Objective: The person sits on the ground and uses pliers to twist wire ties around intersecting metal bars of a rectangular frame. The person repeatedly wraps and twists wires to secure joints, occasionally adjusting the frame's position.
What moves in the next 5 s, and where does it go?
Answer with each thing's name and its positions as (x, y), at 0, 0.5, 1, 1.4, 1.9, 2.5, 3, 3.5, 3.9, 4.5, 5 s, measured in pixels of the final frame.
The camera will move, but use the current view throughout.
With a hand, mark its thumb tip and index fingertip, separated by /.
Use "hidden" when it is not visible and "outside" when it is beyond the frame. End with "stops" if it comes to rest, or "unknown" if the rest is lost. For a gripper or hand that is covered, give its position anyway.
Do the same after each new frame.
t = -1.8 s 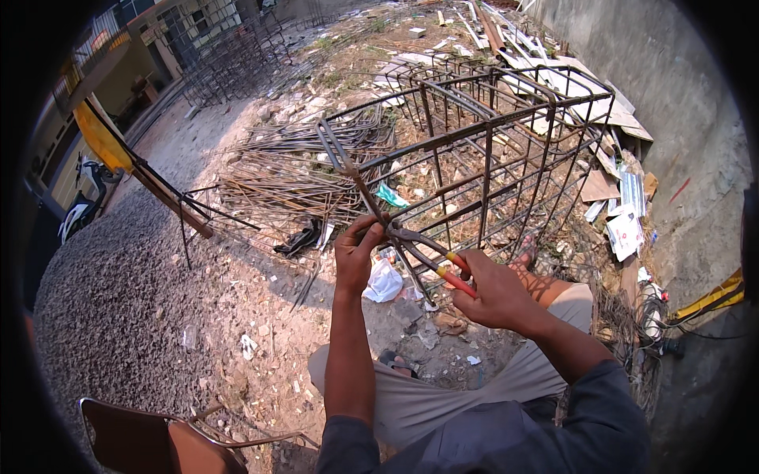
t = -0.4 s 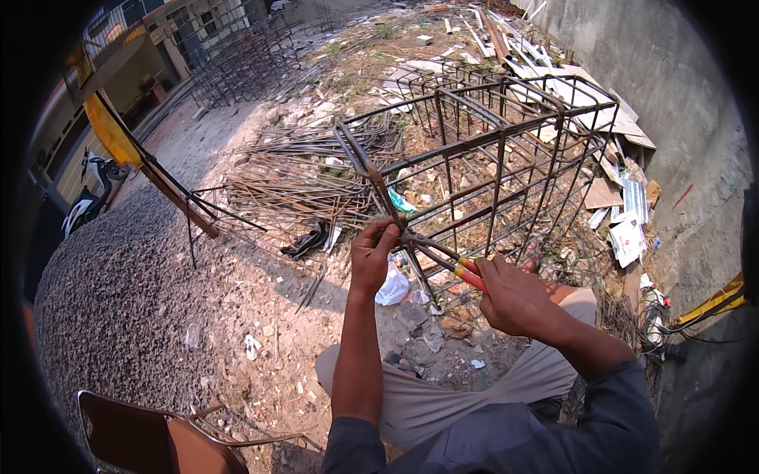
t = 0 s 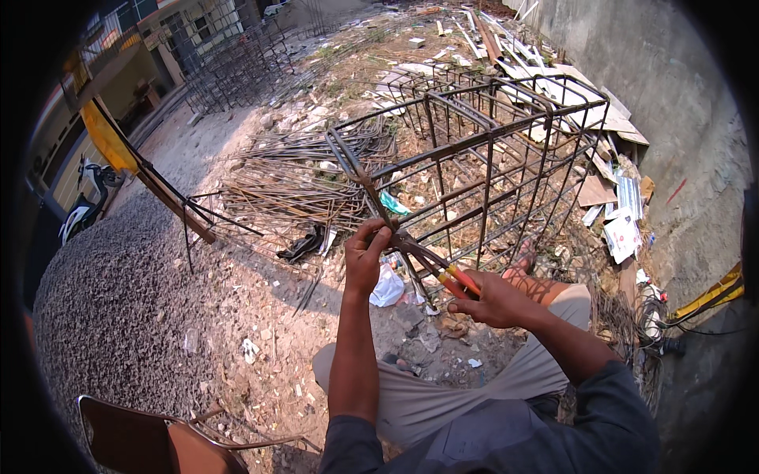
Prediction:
pliers with red and yellow handles: (439, 268) (437, 280) (436, 280) (435, 284) (428, 287) (433, 280) (429, 291) (456, 274) (458, 310) (488, 304) (488, 304)
left hand: (384, 230)/(390, 222) (387, 233)/(392, 221) (394, 237)/(389, 223) (390, 242)/(389, 223) (401, 258)/(389, 222) (401, 261)/(389, 220) (400, 266)/(389, 221) (401, 265)/(387, 221) (399, 255)/(386, 217) (398, 249)/(382, 219) (390, 240)/(380, 221)
right hand: (452, 307)/(461, 292) (448, 318)/(445, 304) (456, 293)/(433, 317) (465, 313)/(427, 328) (443, 317)/(415, 307) (436, 283)/(416, 296) (432, 301)/(409, 316) (448, 291)/(438, 277) (448, 324)/(460, 318) (412, 270)/(402, 267) (435, 258)/(434, 256)

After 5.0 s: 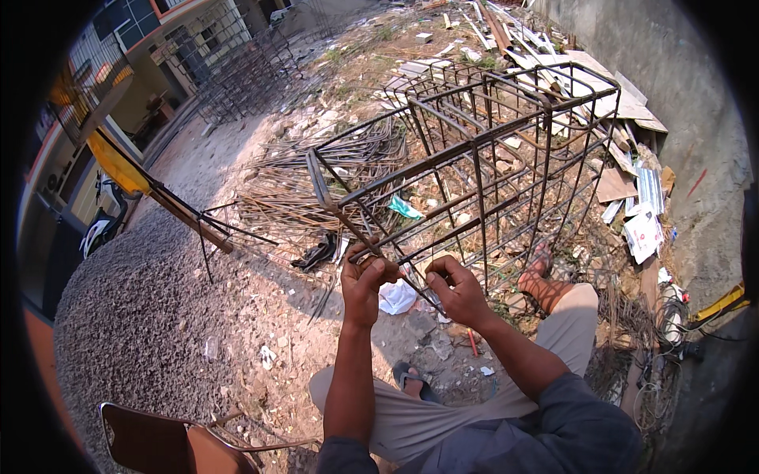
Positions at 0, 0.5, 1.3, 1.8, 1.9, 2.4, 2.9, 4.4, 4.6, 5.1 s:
left hand: (379, 263)/(372, 241) (370, 257)/(365, 245) (382, 269)/(349, 266) (437, 219)/(427, 205) (437, 214)/(432, 202) (436, 212)/(431, 203) (437, 214)/(435, 205) (441, 216)/(429, 215) stops
right hand: (429, 277)/(429, 274) (444, 242)/(440, 229) (441, 214)/(428, 207) (448, 209)/(432, 207) (449, 212)/(435, 208) (438, 229)/(434, 229) (442, 221)/(434, 227) (447, 229)/(447, 238) (448, 232)/(447, 235) (445, 220)/(445, 223)

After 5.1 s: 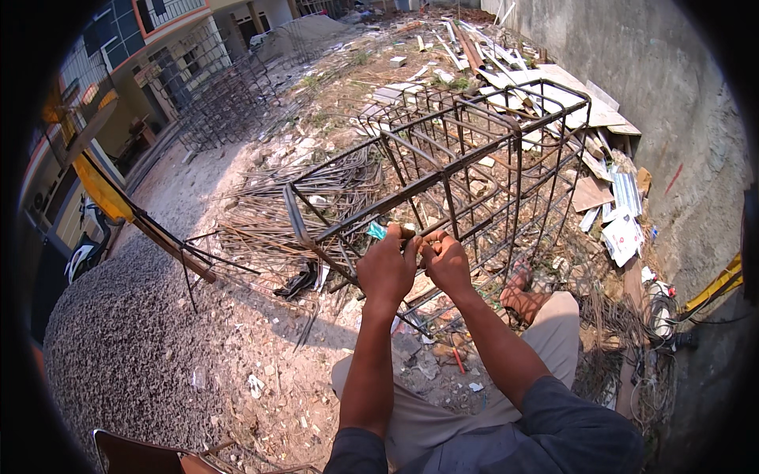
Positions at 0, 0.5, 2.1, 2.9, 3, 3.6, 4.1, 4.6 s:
right hand: (421, 244)/(422, 247) (414, 243)/(401, 232) (413, 229)/(416, 221) (421, 245)/(422, 243) (422, 245)/(422, 243) (421, 259)/(422, 244) (424, 254)/(425, 243) (423, 244)/(428, 247)

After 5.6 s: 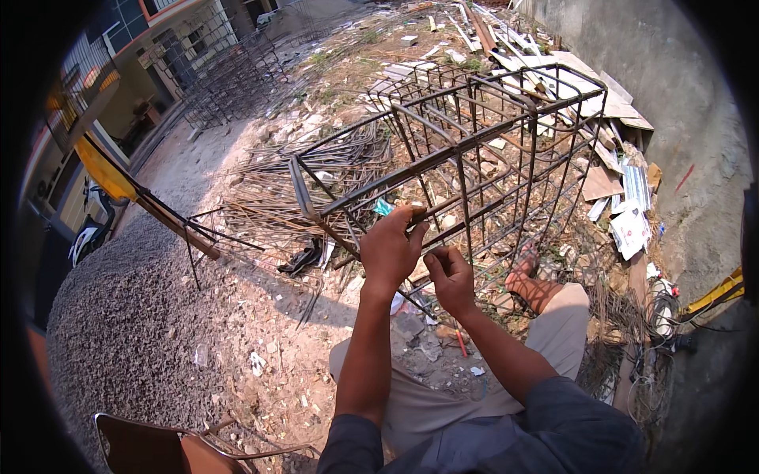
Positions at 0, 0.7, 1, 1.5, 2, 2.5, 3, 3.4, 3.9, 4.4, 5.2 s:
pliers with red and yellow handles: (461, 334) (461, 334) (461, 334) (466, 328) (462, 319) (493, 276) (464, 271) (473, 249) (468, 247) (465, 246) (459, 266)
rectangular rebar cage: (455, 181) (448, 166) (446, 167) (453, 162) (462, 175) stops
left hand: (425, 223)/(418, 212) (417, 237)/(413, 223) (418, 240)/(413, 224) (427, 228)/(418, 216) (425, 223)/(418, 208) (426, 224)/(418, 207) (421, 221)/(422, 209) (423, 218)/(422, 209) (423, 217)/(422, 210) (422, 217)/(421, 211) (414, 226)/(421, 211)
right hand: (426, 258)/(428, 261) (440, 369)/(453, 356) (458, 349)/(462, 347) (459, 334)/(467, 335) (471, 339)/(477, 344) (476, 293)/(469, 290) (462, 291)/(460, 274) (481, 274)/(477, 239) (484, 268)/(475, 237) (482, 267)/(478, 241) (457, 300)/(464, 278)

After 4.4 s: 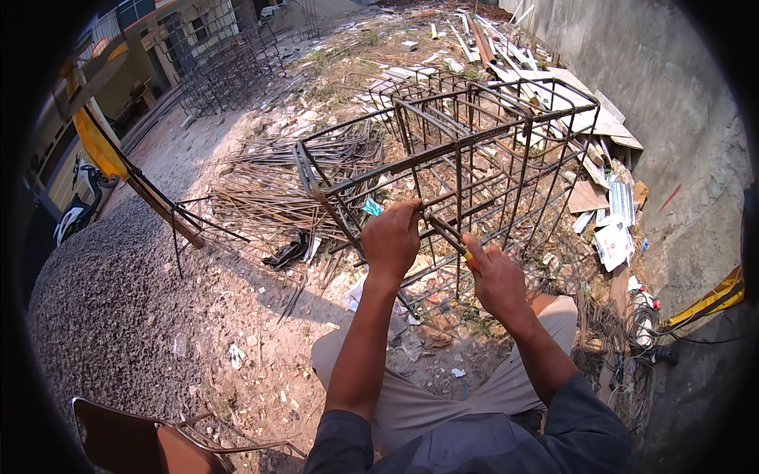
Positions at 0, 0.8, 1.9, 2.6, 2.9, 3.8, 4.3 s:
pliers with red and yellow handles: (455, 243) (453, 258) (459, 255) (474, 230) (471, 231) (453, 263) (459, 264)
left hand: (417, 212)/(415, 206) (408, 220)/(416, 206) (408, 216)/(414, 202) (408, 211)/(413, 201) (412, 215)/(416, 206) (408, 227)/(419, 206) (408, 230)/(418, 206)
right hand: (471, 264)/(469, 238) (446, 294)/(452, 274) (447, 301)/(460, 268) (496, 265)/(488, 235) (476, 243)/(485, 231) (449, 287)/(448, 283) (464, 303)/(448, 291)

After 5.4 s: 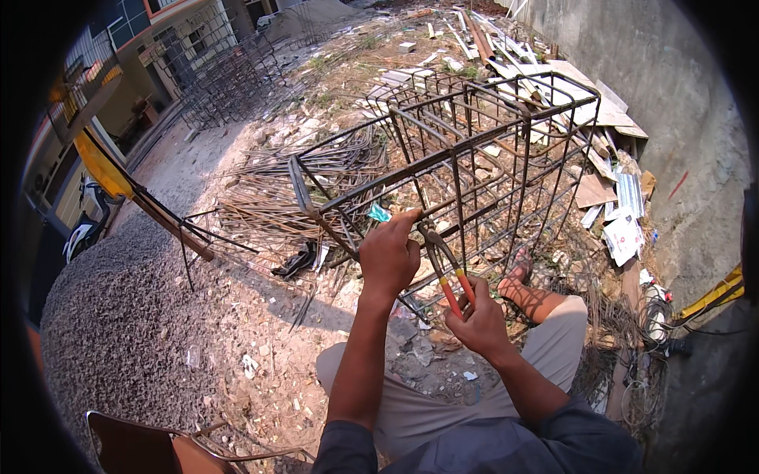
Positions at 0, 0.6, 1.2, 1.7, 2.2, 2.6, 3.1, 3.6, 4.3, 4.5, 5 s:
pliers with red and yellow handles: (449, 271) (451, 277) (454, 297) (454, 324) (465, 284) (445, 256) (446, 255) (456, 299) (451, 287) (458, 293) (454, 313)
left hand: (409, 238)/(417, 212) (408, 240)/(417, 215) (404, 237)/(418, 213) (425, 224)/(415, 213) (415, 227)/(416, 214) (411, 228)/(415, 213) (414, 229)/(415, 214) (423, 222)/(414, 214) stops
right hand: (447, 310)/(466, 279) (450, 307)/(438, 301) (478, 318)/(430, 343) (452, 335)/(451, 339) (462, 299)/(467, 278) (446, 270)/(450, 256) (443, 269)/(449, 257) (451, 308)/(450, 296) (451, 291)/(443, 299) (460, 301)/(453, 308) (460, 325)/(459, 320)

